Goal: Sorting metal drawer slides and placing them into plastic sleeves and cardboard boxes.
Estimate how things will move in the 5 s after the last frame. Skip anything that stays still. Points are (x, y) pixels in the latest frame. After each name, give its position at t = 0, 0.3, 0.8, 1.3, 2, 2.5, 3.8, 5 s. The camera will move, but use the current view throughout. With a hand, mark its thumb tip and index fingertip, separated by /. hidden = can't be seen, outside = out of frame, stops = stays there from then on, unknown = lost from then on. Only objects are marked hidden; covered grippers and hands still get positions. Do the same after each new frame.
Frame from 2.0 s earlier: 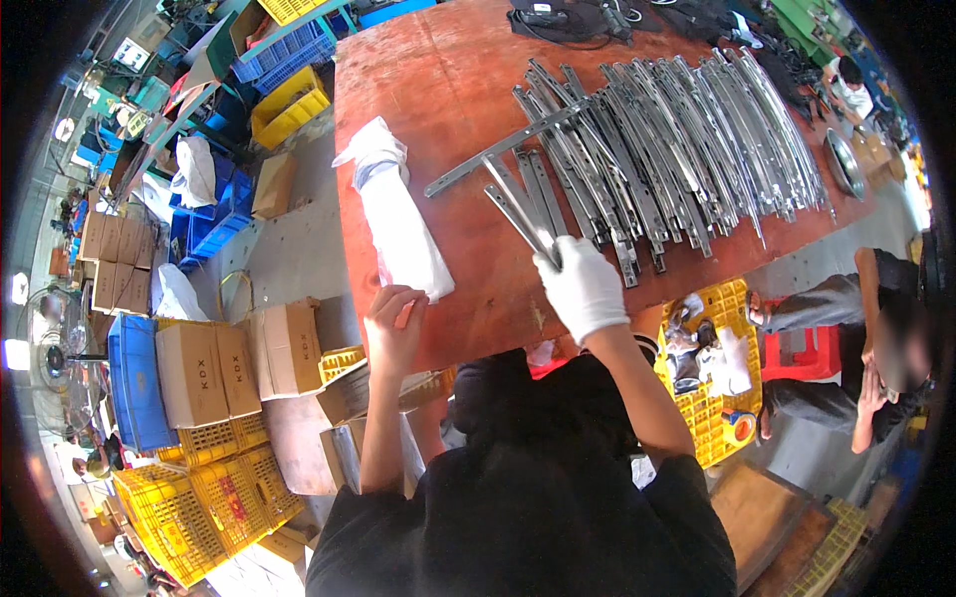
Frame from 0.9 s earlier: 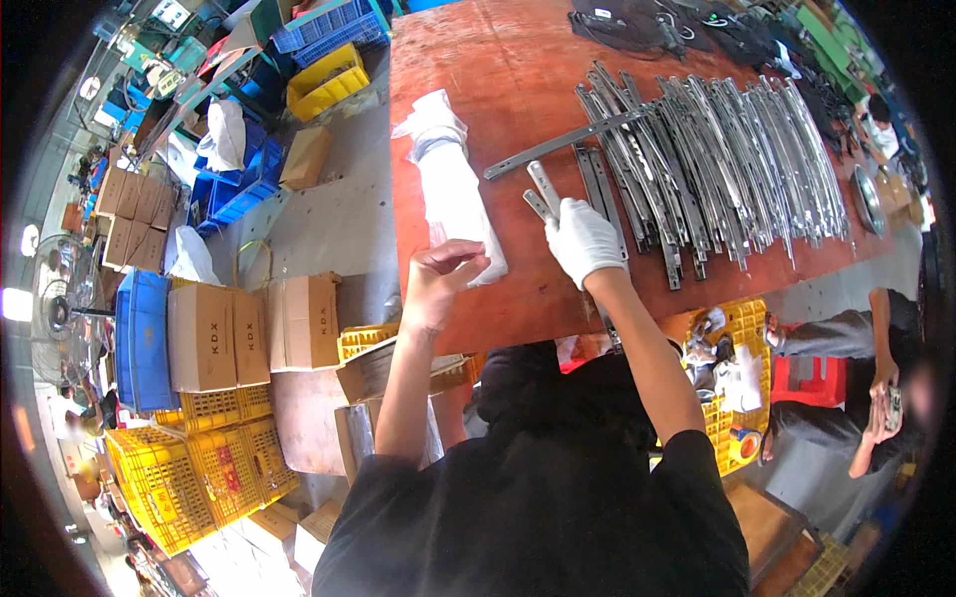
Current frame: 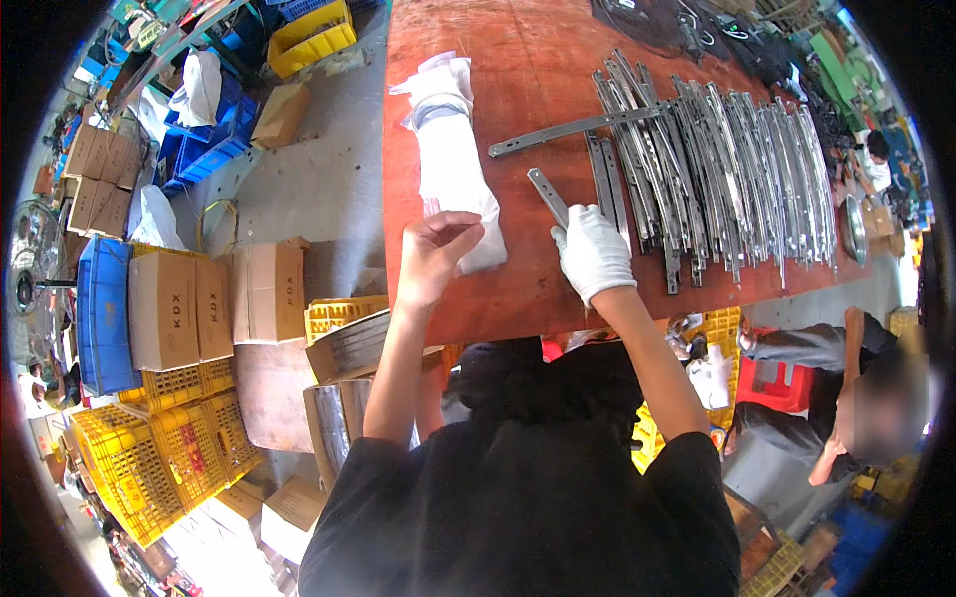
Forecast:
bunch of metal drawer slides: (580, 242) (581, 262) (579, 275) (545, 297) (523, 317) (587, 445) hidden hidden
clear plastic sleeve: (456, 191) (464, 191) (455, 198) (471, 225) (434, 248) (453, 390) hidden hidden
left hand: (479, 231)/(480, 226) (491, 226)/(494, 217) (485, 235)/(487, 230) (497, 280)/(500, 271) (534, 362)/(537, 350) (532, 412)/(546, 389) (491, 319)/(490, 290) (444, 384)/(462, 344)
right hand: (559, 231)/(578, 224) (554, 261)/(568, 233) (563, 266)/(555, 235) (517, 305)/(520, 260) (523, 349)/(532, 278) (708, 473)/(607, 457) (518, 383)/(524, 372) (550, 380)/(552, 368)

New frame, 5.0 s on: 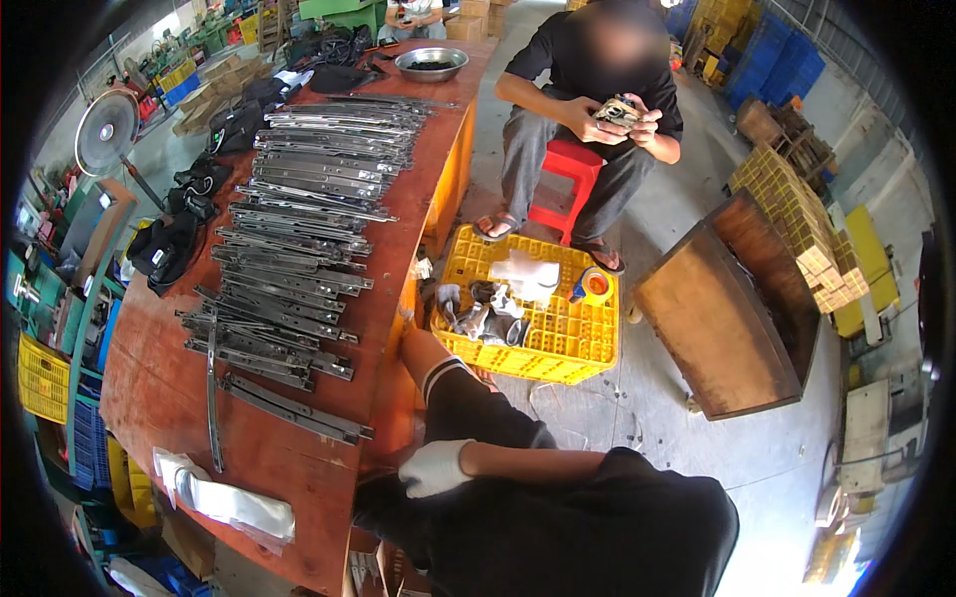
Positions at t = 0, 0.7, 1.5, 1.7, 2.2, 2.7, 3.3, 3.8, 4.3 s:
left hand: (379, 581)/(352, 555) outside/(363, 593) (417, 509)/(411, 507) (409, 524)/(397, 525) (418, 505)/(380, 516) (397, 495)/(366, 513) (401, 490)/(370, 509) (407, 500)/(394, 498) (419, 499)/(410, 499)
right hand: (413, 496)/(412, 483) (466, 450)/(468, 439) (433, 454)/(431, 443) (407, 418)/(404, 405) (431, 391)/(425, 401) (409, 398)/(398, 411) (412, 424)/(405, 410) (415, 424)/(408, 418) (417, 436)/(405, 431)

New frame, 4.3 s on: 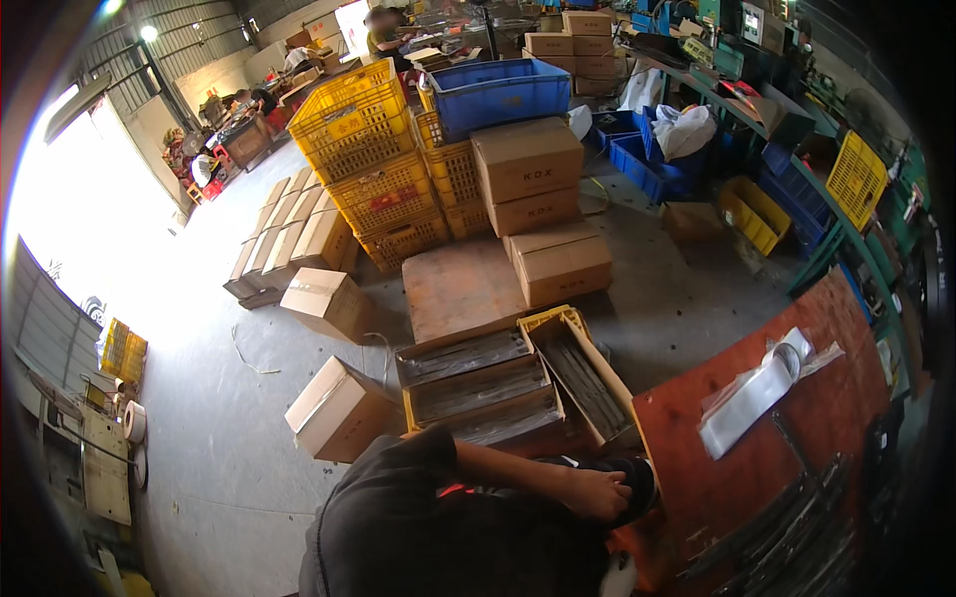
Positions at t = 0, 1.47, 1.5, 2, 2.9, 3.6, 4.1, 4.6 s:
left hand: (591, 520)/(598, 514) (614, 542)/(619, 536) (612, 539)/(618, 534) (683, 463)/(709, 428) (712, 458)/(728, 416) (705, 462)/(726, 429) (708, 458)/(728, 426) (711, 457)/(719, 438)
right hand: (614, 559)/(624, 552) (619, 552)/(625, 549) (619, 548)/(626, 544) (746, 544)/(760, 533) (775, 496)/(784, 503) (761, 508)/(787, 512) (763, 501)/(776, 507) (766, 497)/(763, 505)

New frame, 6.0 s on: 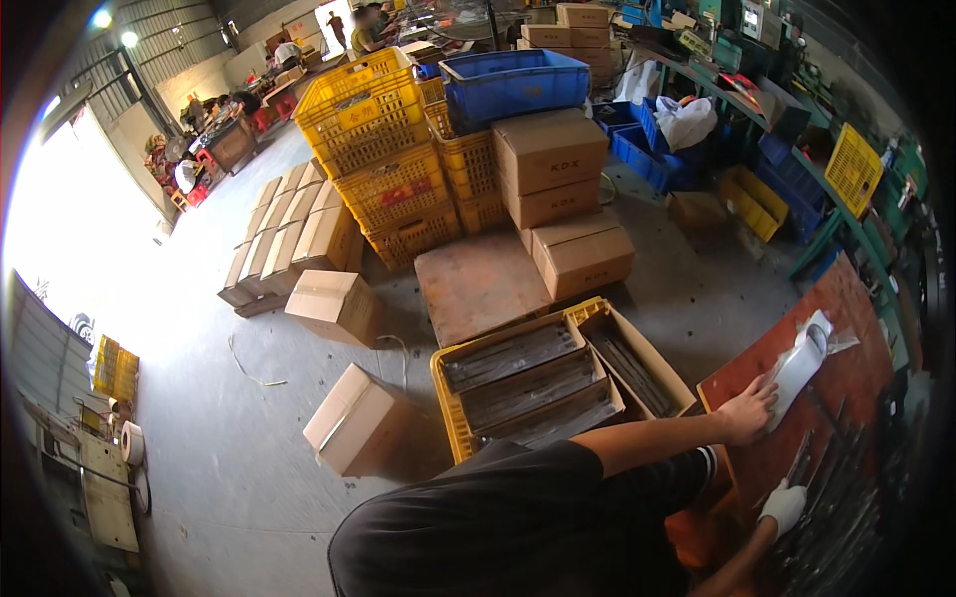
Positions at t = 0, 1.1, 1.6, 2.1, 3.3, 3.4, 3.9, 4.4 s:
bunch of metal drawer slides: (777, 500) (779, 490) (775, 495) (780, 500) (717, 478) (724, 479) (746, 466) (773, 465)
clear plastic sleeve: hidden hidden hidden (780, 384) (778, 359) (785, 364) (790, 369) (803, 378)
left hand: (761, 436)/(766, 417) (749, 419)/(764, 399) (752, 419)/(759, 411) (761, 403)/(770, 394) (750, 354)/(763, 347) (758, 356)/(770, 349) (748, 396)/(763, 390) (773, 405)/(782, 396)
right hand: (785, 482)/(793, 493) (795, 470)/(803, 474) (798, 444)/(796, 462) (793, 467)/(783, 477) (725, 440)/(723, 440) (733, 439)/(733, 439) (759, 425)/(755, 428) (772, 445)/(776, 441)

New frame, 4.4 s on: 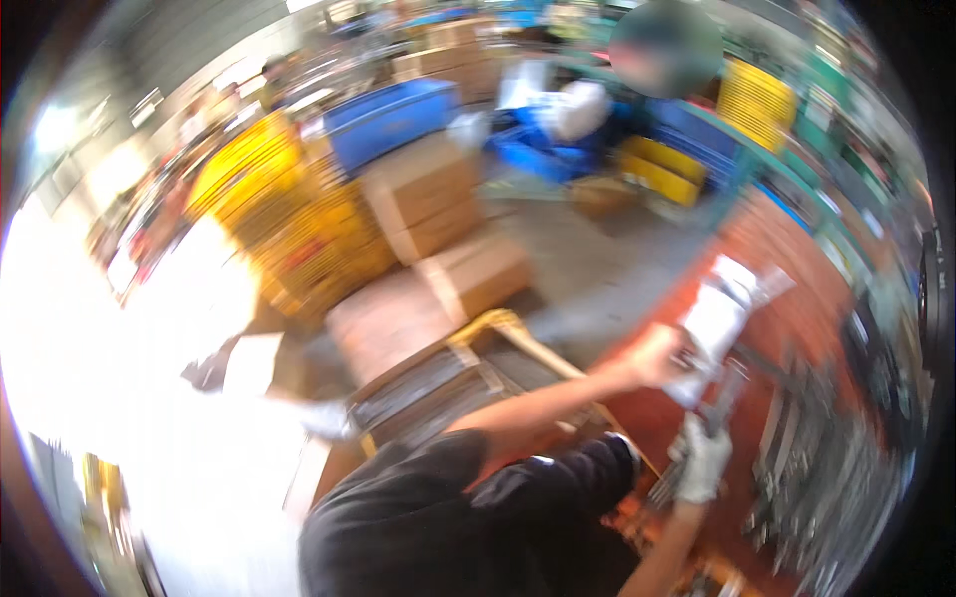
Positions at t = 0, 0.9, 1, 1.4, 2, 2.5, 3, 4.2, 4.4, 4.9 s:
bunch of metal drawer slides: (699, 436) (710, 391) (702, 388) (713, 432) (684, 421) (682, 424) (684, 440) (543, 526) (558, 534) (573, 504)
clear plastic sleeve: (711, 331) (698, 328) (688, 326) (699, 321) (688, 318) (688, 321) (684, 328) (501, 419) (462, 458) (573, 504)
left hand: (682, 372)/(692, 358) (687, 362)/(686, 359) (679, 360)/(678, 356) (690, 356)/(689, 347) (666, 349)/(669, 346) (663, 348)/(663, 345) (670, 365)/(669, 361) (522, 490)/(537, 479) (498, 508)/(509, 492) (572, 547)/(567, 531)
right hand: (690, 416)/(699, 407) (705, 355)/(725, 337) (701, 350)/(718, 333) (707, 407)/(703, 389) (689, 404)/(668, 396) (691, 406)/(669, 399) (686, 395)/(668, 386) (532, 536)/(529, 519) (578, 560)/(558, 555) (586, 475)/(590, 460)

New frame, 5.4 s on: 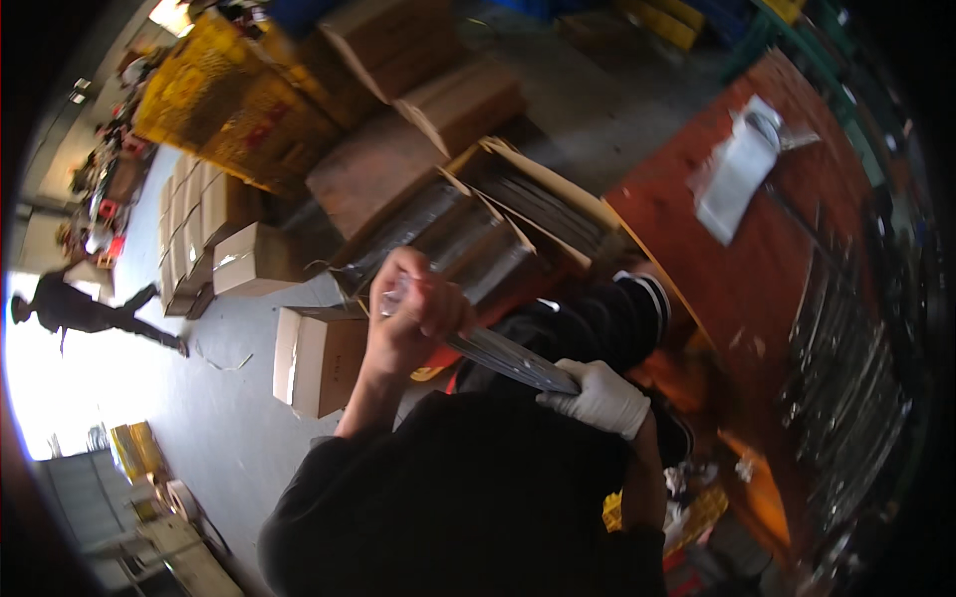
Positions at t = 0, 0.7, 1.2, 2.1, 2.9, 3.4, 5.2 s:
bunch of metal drawer slides: (500, 355) (544, 238) (496, 222) (482, 204) (574, 235) hidden hidden
clear plastic sleeve: (485, 348) (542, 232) (503, 222) (485, 197) (574, 235) hidden hidden
left hand: (411, 291)/(422, 275) (560, 278)/(544, 258) (483, 233)/(495, 213) (487, 207)/(485, 193) (558, 226)/(580, 220) (539, 161)/(555, 148) (680, 195)/(672, 161)
right hand: (540, 401)/(549, 386) (545, 308)/(560, 281) (504, 314)/(519, 298) (468, 277)/(527, 225) (587, 281)/(591, 280) (621, 375)/(625, 377) (631, 435)/(639, 426)

